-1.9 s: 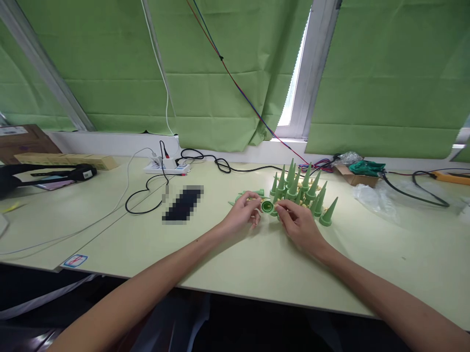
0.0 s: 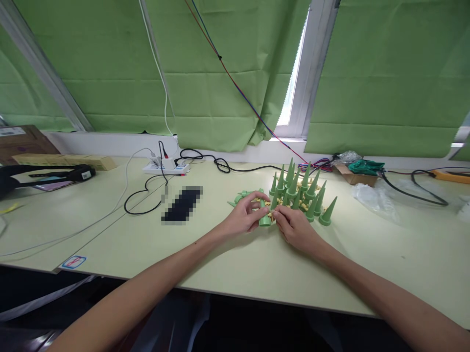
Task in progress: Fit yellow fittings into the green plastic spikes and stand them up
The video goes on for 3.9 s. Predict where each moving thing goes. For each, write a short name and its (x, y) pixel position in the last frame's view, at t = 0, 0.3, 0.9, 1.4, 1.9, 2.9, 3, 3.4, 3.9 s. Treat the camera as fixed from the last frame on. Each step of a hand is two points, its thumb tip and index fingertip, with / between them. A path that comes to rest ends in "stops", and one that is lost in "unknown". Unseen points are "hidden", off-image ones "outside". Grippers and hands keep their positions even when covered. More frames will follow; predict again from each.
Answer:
left hand: (273, 208)/(271, 204) (274, 209)/(273, 205) (266, 198)/(261, 184) (268, 198)/(264, 204) (271, 205)/(268, 203) (273, 211)/(268, 202) (274, 212)/(269, 201) (276, 216)/(276, 203) (276, 217)/(278, 204)
right hand: (273, 211)/(280, 225) (271, 209)/(280, 226) (274, 205)/(282, 222) (277, 206)/(275, 214) (276, 209)/(273, 216) (276, 208)/(278, 222) (276, 208)/(281, 222) stops

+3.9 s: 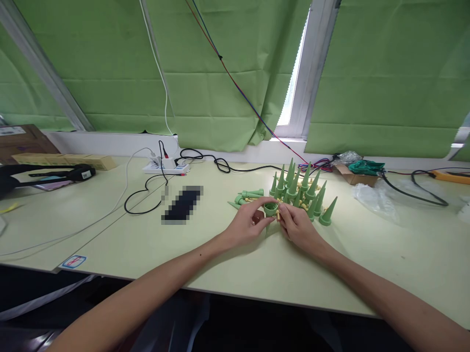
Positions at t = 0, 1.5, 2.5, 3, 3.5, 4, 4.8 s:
yellow valve fitting: (278, 215) (271, 213) (274, 221) (272, 216) (273, 208) (271, 210) (270, 211)
left hand: (276, 217)/(278, 204) (271, 205)/(268, 199) (275, 215)/(276, 204) (271, 210)/(268, 187) (262, 194)/(262, 202) (269, 204)/(263, 204) (270, 208)/(269, 199)
right hand: (279, 204)/(283, 222) (274, 209)/(277, 223) (273, 211)/(282, 226) (272, 208)/(281, 223) (276, 207)/(277, 217) (274, 209)/(272, 217) (272, 211)/(272, 217)

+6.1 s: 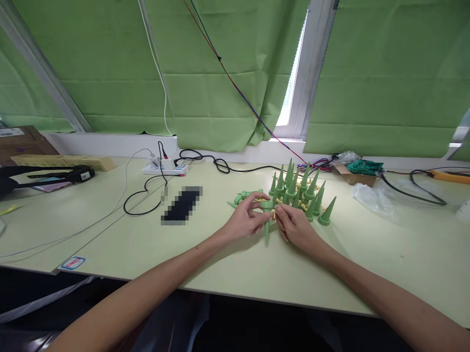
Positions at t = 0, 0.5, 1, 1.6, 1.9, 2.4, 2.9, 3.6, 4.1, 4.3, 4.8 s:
left hand: (276, 213)/(271, 203) (273, 215)/(273, 203) (271, 208)/(270, 202) (271, 207)/(267, 207) (271, 207)/(266, 209) (271, 206)/(266, 209) (271, 207)/(266, 209) (270, 207)/(266, 208) (271, 205)/(268, 207) (273, 206)/(270, 210) (276, 210)/(275, 221)
right hand: (275, 206)/(282, 223) (273, 203)/(280, 222) (272, 205)/(277, 220) (271, 207)/(278, 222) (270, 208)/(278, 224) (270, 212)/(275, 225) (270, 214)/(276, 227) (269, 212)/(276, 226) (269, 210)/(273, 227) (270, 210)/(277, 228) (272, 213)/(281, 231)

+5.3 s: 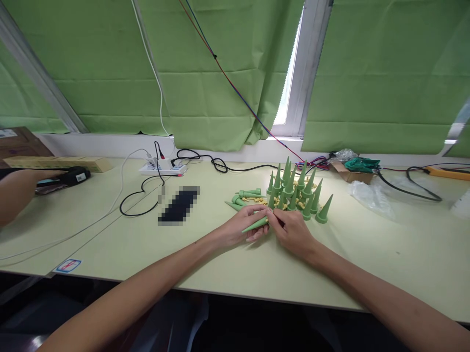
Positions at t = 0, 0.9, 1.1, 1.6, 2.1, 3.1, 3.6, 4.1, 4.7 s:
green plastic spike: (258, 223) (258, 226) (258, 226) (258, 226) (268, 210) (266, 215) (259, 221) stops
left hand: (273, 210)/(273, 219) (274, 211)/(275, 215) (273, 211)/(276, 215) (275, 211)/(276, 216) (267, 208)/(271, 206) (270, 220)/(275, 215) (267, 221)/(273, 218) stops
right hand: (269, 212)/(279, 230) (268, 215)/(273, 233) (268, 216)/(273, 233) (268, 215)/(272, 233) (273, 201)/(286, 225) (272, 206)/(283, 222) (273, 211)/(281, 227) stops

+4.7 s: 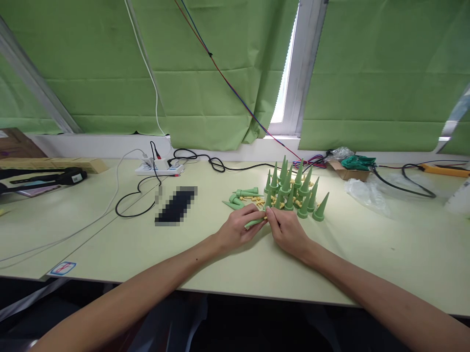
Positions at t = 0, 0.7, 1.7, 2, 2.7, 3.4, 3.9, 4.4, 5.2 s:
green plastic spike: (253, 223) (253, 223) (254, 222) (255, 217) (255, 214) (255, 207) (255, 207) (255, 213) (255, 213)
left hand: (263, 223)/(270, 219) (264, 222)/(270, 221) (263, 221)/(269, 220) (263, 218)/(270, 215) (265, 217)/(270, 212) (262, 214)/(251, 219) (261, 214)/(252, 218) (245, 192)/(247, 197) (249, 202)/(248, 209)

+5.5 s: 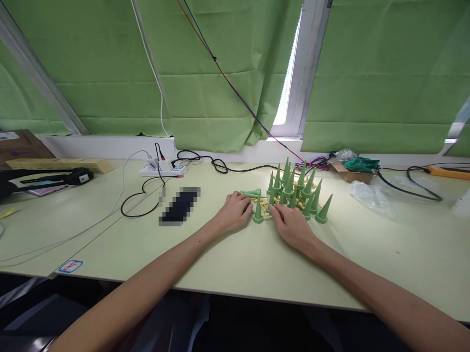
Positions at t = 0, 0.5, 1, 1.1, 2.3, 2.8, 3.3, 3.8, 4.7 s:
small yellow fitting: hidden hidden hidden hidden (267, 209) (264, 213) (265, 212) (273, 202) (273, 204)
left hand: (253, 205)/(251, 211) (252, 203)/(251, 209) (252, 204)/(250, 214) (252, 204)/(250, 214) (256, 199)/(261, 195) (265, 209)/(268, 210) (263, 208)/(264, 208) (259, 205)/(257, 194) (270, 220)/(264, 223)
right hand: (271, 207)/(277, 222) (271, 207)/(279, 221) (271, 207)/(279, 222) (271, 207)/(279, 222) (269, 210)/(268, 217) (267, 215)/(264, 216) (267, 213)/(263, 213) (274, 204)/(275, 206) (274, 205)/(275, 209)

